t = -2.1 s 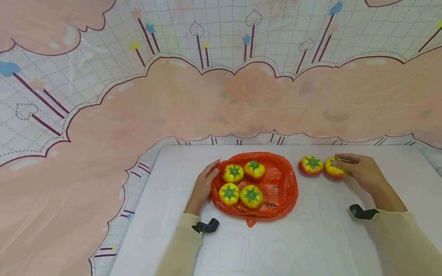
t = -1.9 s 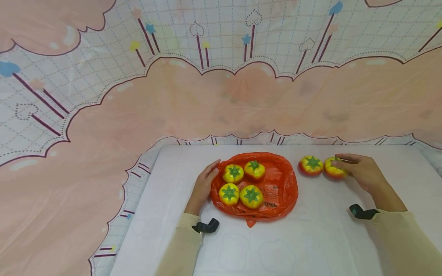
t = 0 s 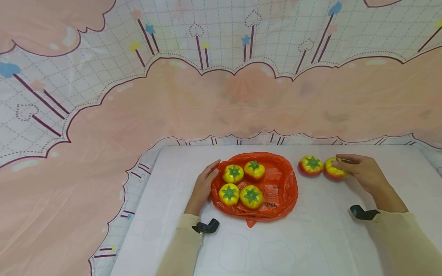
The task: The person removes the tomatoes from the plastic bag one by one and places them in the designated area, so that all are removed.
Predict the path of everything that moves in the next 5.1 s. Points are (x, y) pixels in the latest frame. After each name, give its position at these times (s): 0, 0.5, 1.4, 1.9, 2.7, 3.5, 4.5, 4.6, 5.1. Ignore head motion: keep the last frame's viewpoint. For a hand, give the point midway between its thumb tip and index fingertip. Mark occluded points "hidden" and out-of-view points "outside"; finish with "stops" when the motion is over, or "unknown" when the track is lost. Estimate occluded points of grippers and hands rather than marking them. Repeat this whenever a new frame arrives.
right hand: (329, 158) (330, 157) (332, 150) (325, 140) (295, 139) (270, 144) (252, 155) (251, 156) (250, 159)

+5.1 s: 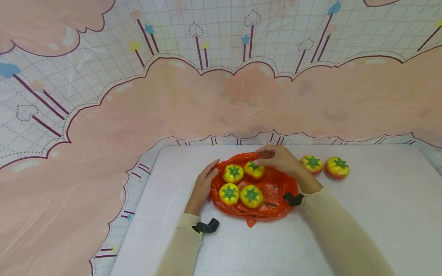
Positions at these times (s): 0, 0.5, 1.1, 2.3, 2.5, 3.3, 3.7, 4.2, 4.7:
yellow-red tomato: (254, 169) (254, 169) (254, 170) (254, 169) (254, 169) (256, 167) (258, 165) (261, 163) (263, 162)

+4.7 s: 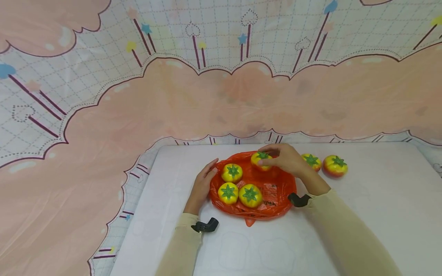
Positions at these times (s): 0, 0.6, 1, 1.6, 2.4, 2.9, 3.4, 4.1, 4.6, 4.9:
yellow-red tomato: (262, 161) (266, 159) (270, 159) (275, 158) (284, 159) (290, 159) (295, 158) (305, 158) (310, 159) (314, 158)
right hand: (253, 158) (258, 156) (262, 155) (267, 154) (277, 153) (283, 154) (289, 152) (299, 152) (305, 151) (308, 151)

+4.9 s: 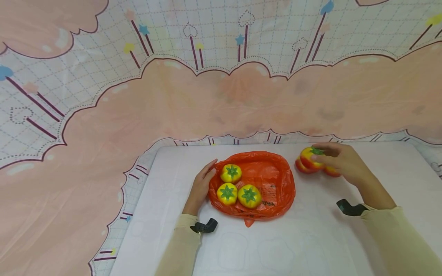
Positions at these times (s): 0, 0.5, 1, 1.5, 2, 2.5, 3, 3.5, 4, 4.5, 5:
yellow-red tomato: (312, 158) (320, 157) (328, 157) (337, 158) (348, 158) (357, 159) (361, 161) (362, 163) (359, 166) stops
right hand: (307, 151) (314, 150) (322, 150) (332, 150) (343, 151) (352, 149) (358, 151) (358, 154) (356, 157) (354, 158) unknown

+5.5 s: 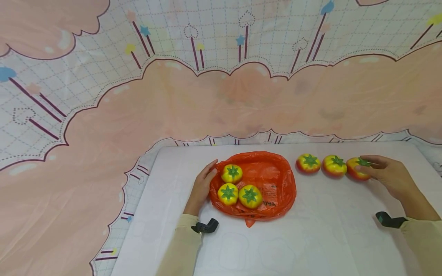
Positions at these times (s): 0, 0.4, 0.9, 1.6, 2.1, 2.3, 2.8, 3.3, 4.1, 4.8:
right hand: (354, 161) (355, 161) (357, 160) (355, 151) (336, 146) (327, 146) (306, 149) (286, 156) (256, 169) (243, 182)

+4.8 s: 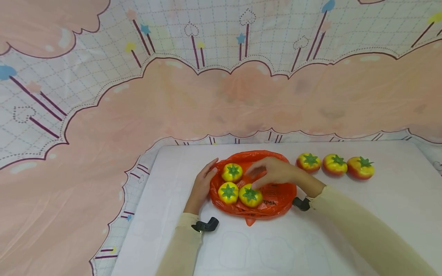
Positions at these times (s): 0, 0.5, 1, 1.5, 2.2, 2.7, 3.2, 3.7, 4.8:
yellow-red tomato: (251, 195) (251, 195) (251, 196) (251, 196) (251, 194) (254, 191) (260, 189) (267, 187) (284, 180)
right hand: (243, 181) (240, 186) (239, 189) (239, 191) (240, 189) (244, 185) (250, 182) (257, 180) (276, 171)

